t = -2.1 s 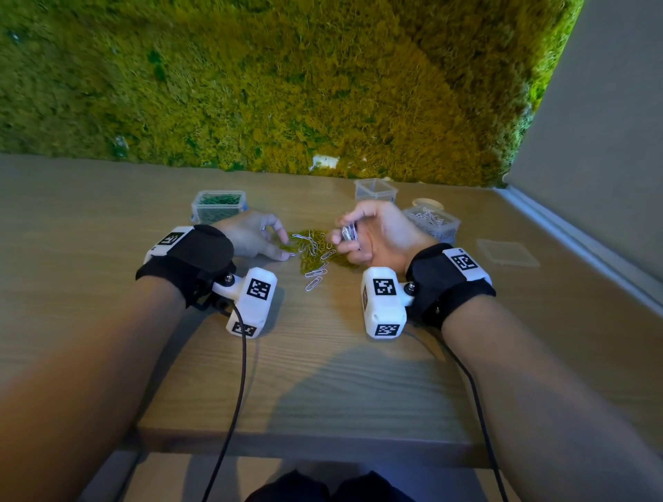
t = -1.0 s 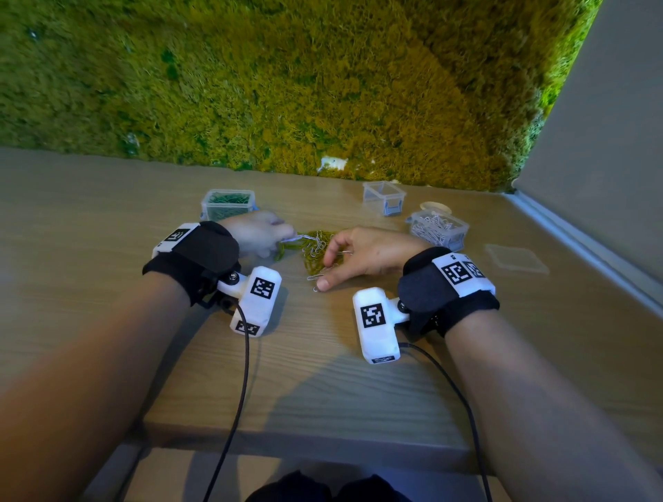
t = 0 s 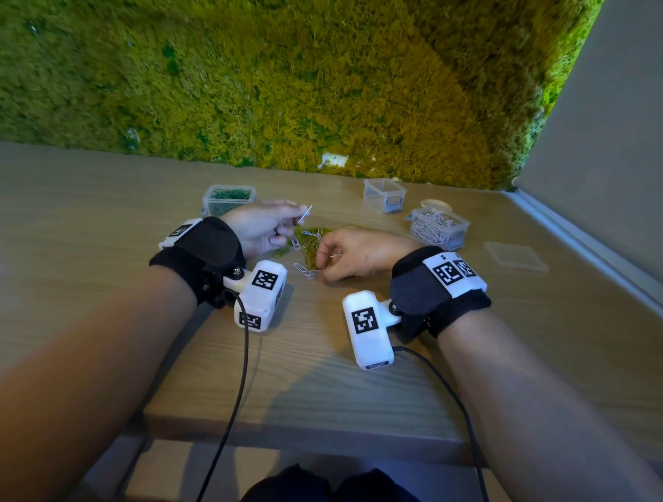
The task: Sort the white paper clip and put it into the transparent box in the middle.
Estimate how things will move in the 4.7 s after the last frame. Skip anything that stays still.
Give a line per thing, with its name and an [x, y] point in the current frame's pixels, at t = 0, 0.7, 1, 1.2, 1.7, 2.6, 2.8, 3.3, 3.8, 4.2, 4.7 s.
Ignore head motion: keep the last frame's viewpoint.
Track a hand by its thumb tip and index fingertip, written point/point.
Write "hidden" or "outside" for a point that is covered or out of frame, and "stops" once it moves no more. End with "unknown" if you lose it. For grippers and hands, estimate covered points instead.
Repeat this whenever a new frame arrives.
bunch of white paper clips: [334, 256] [336, 258] [351, 228] [349, 245] [342, 252] hidden hidden hidden hidden hidden [343, 217]
bunch of white paper clips: [302, 216] [284, 235] [283, 238] [291, 256] [291, 212] [287, 249] [274, 240] [284, 224] [287, 207] [303, 197] [299, 193]
left hand: [306, 209]/[304, 214] [300, 270]/[305, 267] [303, 277]/[299, 271] [306, 254]/[296, 261] [292, 204]/[292, 215] [298, 246]/[290, 254] [286, 230]/[287, 234] [289, 216]/[298, 214] [292, 200]/[299, 193] [304, 197]/[308, 191] [301, 195]/[304, 188]
right hand: [318, 277]/[318, 269] [325, 249]/[333, 261] [337, 220]/[348, 219] [320, 242]/[316, 245] [317, 277]/[325, 275] [337, 208]/[320, 222] [320, 227]/[311, 224] [299, 259]/[301, 250] [296, 261]/[305, 258] [291, 263]/[299, 261] [332, 204]/[339, 208]

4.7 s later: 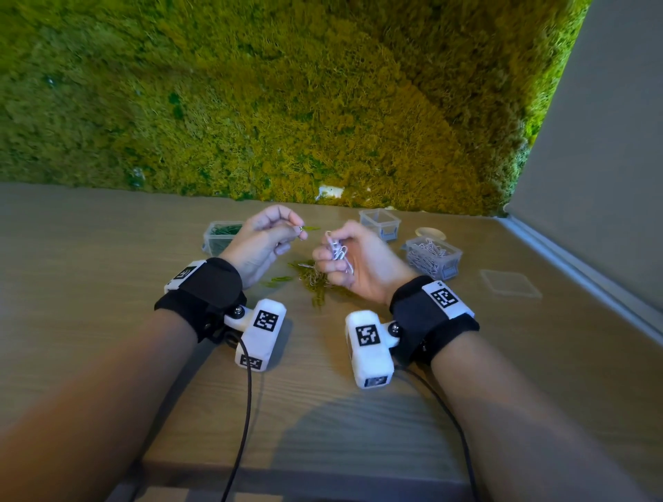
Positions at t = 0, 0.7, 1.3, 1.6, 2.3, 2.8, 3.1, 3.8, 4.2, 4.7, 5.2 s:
bunch of white paper clips: [338, 252] hidden hidden [346, 251] [355, 243] [352, 246] [350, 247] [339, 280] [333, 284] hidden hidden
bunch of white paper clips: [295, 230] [300, 236] [297, 236] [301, 238] [312, 253] [309, 254] [311, 255] [310, 243] hidden hidden hidden
left hand: [298, 231]/[300, 225] [313, 236]/[314, 230] [314, 241]/[315, 237] [316, 241]/[316, 236] [314, 243]/[315, 246] [311, 245]/[313, 247] [315, 245]/[315, 248] [314, 235]/[308, 236] [328, 259]/[337, 262] [288, 238]/[298, 232] [306, 270]/[322, 258]
right hand: [327, 239]/[333, 244] [329, 237]/[328, 245] [321, 236]/[322, 250] [309, 247]/[320, 261] [317, 252]/[327, 248] [316, 254]/[324, 250] [317, 249]/[324, 254] [325, 247]/[322, 267] [320, 266]/[323, 261] [293, 279]/[284, 286] [298, 294]/[302, 299]

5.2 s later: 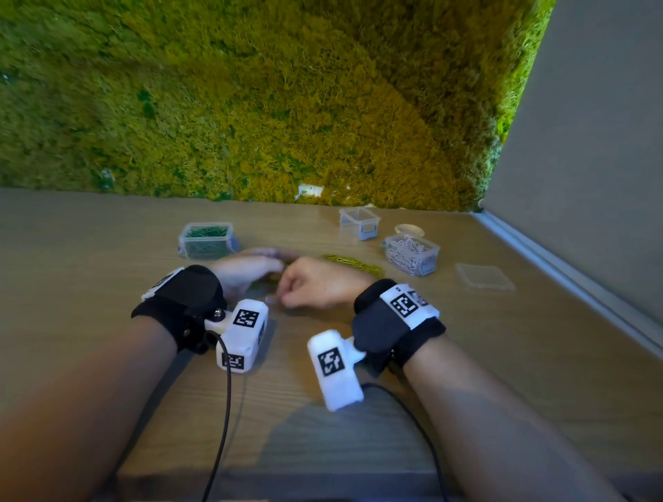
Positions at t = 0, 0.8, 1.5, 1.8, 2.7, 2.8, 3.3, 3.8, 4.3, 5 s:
bunch of white paper clips: hidden [435, 217] [411, 248] [411, 248] [411, 248] [411, 248] [411, 248] hidden hidden hidden
bunch of white paper clips: hidden [318, 283] [318, 283] [318, 283] [305, 283] [303, 288] [284, 259] [287, 262] [283, 252] [278, 270]
left hand: [285, 270]/[302, 257] [304, 299]/[320, 280] [306, 289]/[320, 277] [303, 287]/[313, 277] [295, 289]/[298, 277] [297, 281]/[297, 274] [286, 253]/[288, 246] [290, 258]/[298, 249] [287, 254]/[293, 241] [282, 246]/[300, 251]
right hand: [278, 295]/[282, 300] [438, 211]/[433, 209] [408, 227]/[419, 233] [406, 215]/[402, 216] [309, 281]/[308, 274] [310, 272]/[311, 270] [310, 271]/[294, 266] [315, 283]/[314, 281] [315, 258]/[315, 255] [298, 249]/[292, 241]

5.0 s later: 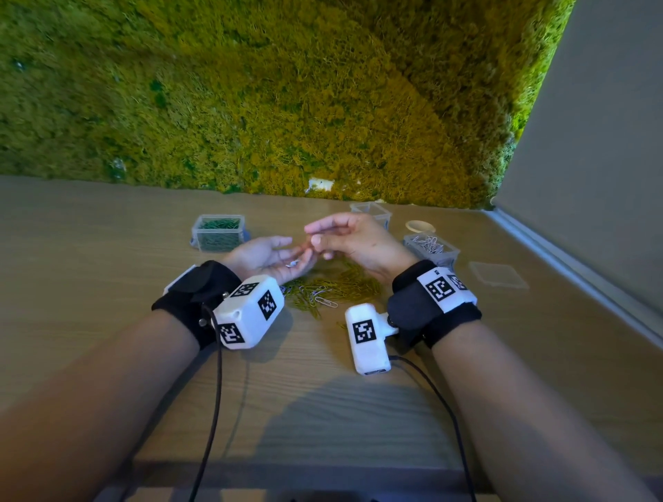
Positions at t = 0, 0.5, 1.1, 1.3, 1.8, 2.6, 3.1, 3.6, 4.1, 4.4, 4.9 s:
bunch of white paper clips: [292, 263] [267, 268] [278, 263] [278, 263] [276, 265] [286, 262] [281, 261] [286, 264] [267, 249] [258, 257] [257, 260]
bunch of white paper clips: hidden hidden [314, 292] [316, 281] [325, 268] [340, 248] hidden hidden hidden [312, 247] [312, 255]
left hand: [295, 240]/[313, 245] [284, 240]/[278, 238] [305, 298]/[305, 293] [304, 293]/[301, 292] [302, 297]/[299, 291] [309, 281]/[313, 273] [305, 282]/[299, 276] [306, 282]/[298, 287] [280, 244]/[276, 237] [270, 238]/[275, 232] [258, 241]/[251, 234]
right hand: [312, 243]/[307, 234] [324, 283]/[325, 275] [315, 297]/[316, 290] [323, 287]/[326, 284] [311, 277]/[331, 278] [340, 251]/[345, 247] [307, 299]/[310, 293] [324, 270]/[322, 267] [286, 288]/[295, 281] [312, 248]/[320, 265] [288, 279]/[291, 284]

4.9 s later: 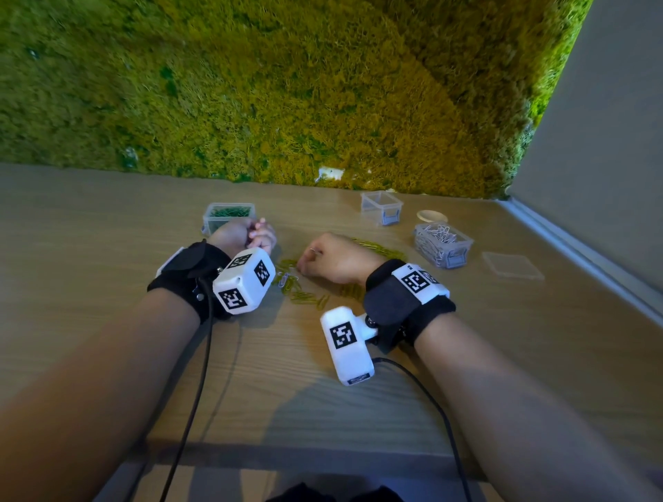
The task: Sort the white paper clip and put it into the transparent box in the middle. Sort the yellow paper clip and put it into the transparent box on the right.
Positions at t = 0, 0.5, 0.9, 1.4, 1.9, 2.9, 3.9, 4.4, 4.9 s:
bunch of white paper clips: [268, 248] [266, 251] [265, 253] [293, 253] [288, 235] [304, 230] [472, 211] [445, 239] [445, 239]
bunch of white paper clips: [322, 243] [321, 251] [323, 258] [328, 243] [325, 249] [320, 260] hidden hidden hidden
left hand: [268, 229]/[261, 222] [293, 252]/[299, 256] [281, 286]/[288, 278] [302, 254]/[295, 257] [293, 227]/[289, 232] [282, 176]/[320, 194] [327, 274]/[333, 242] [331, 273]/[336, 242] [332, 277]/[341, 249]
right hand: [298, 267]/[301, 272] [306, 272]/[307, 269] [313, 277]/[316, 279] [321, 236]/[327, 232] [289, 276]/[303, 277] [317, 227]/[304, 236] [482, 194]/[470, 197] [469, 193]/[453, 192] [412, 228]/[420, 202]

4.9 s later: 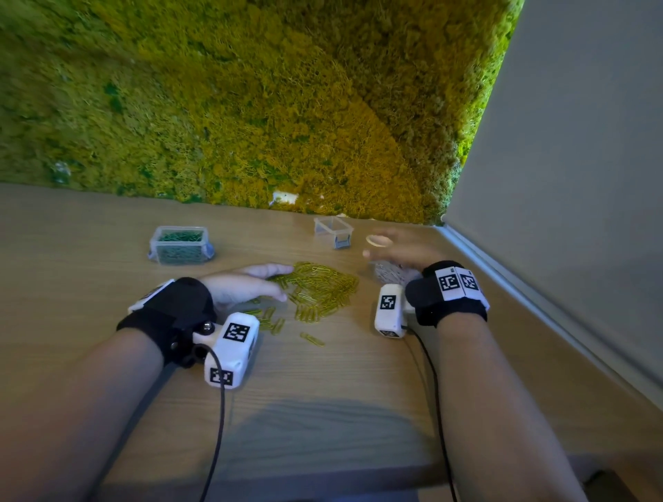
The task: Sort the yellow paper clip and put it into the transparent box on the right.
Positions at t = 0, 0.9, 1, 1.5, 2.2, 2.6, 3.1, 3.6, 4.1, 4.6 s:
small clear plastic box: [334, 232] [334, 232] [334, 232] [332, 246] [302, 255] stops
pile of yellow paper clips: [318, 288] [318, 288] [317, 290] [306, 303] [311, 308] [298, 310] [288, 289] [293, 285] [295, 305] [301, 309]
handful of yellow paper clips: hidden hidden hidden hidden hidden hidden hidden [303, 274] [314, 233] [301, 264]
left hand: [288, 303]/[297, 274] [270, 282]/[269, 251] [275, 285]/[272, 255] [282, 298]/[289, 271] [292, 317]/[304, 283] [262, 325]/[274, 286] [286, 302]/[278, 288] [284, 286]/[289, 277] [280, 288]/[289, 276] [277, 293]/[296, 287]
right hand: [363, 254]/[369, 229] [301, 248]/[309, 249] [298, 262]/[304, 262] [305, 236]/[302, 235] [332, 253]/[319, 245] [336, 328]/[321, 294] [290, 310]/[284, 294] [299, 284]/[293, 279] [307, 232]/[309, 228] [328, 240]/[328, 241]

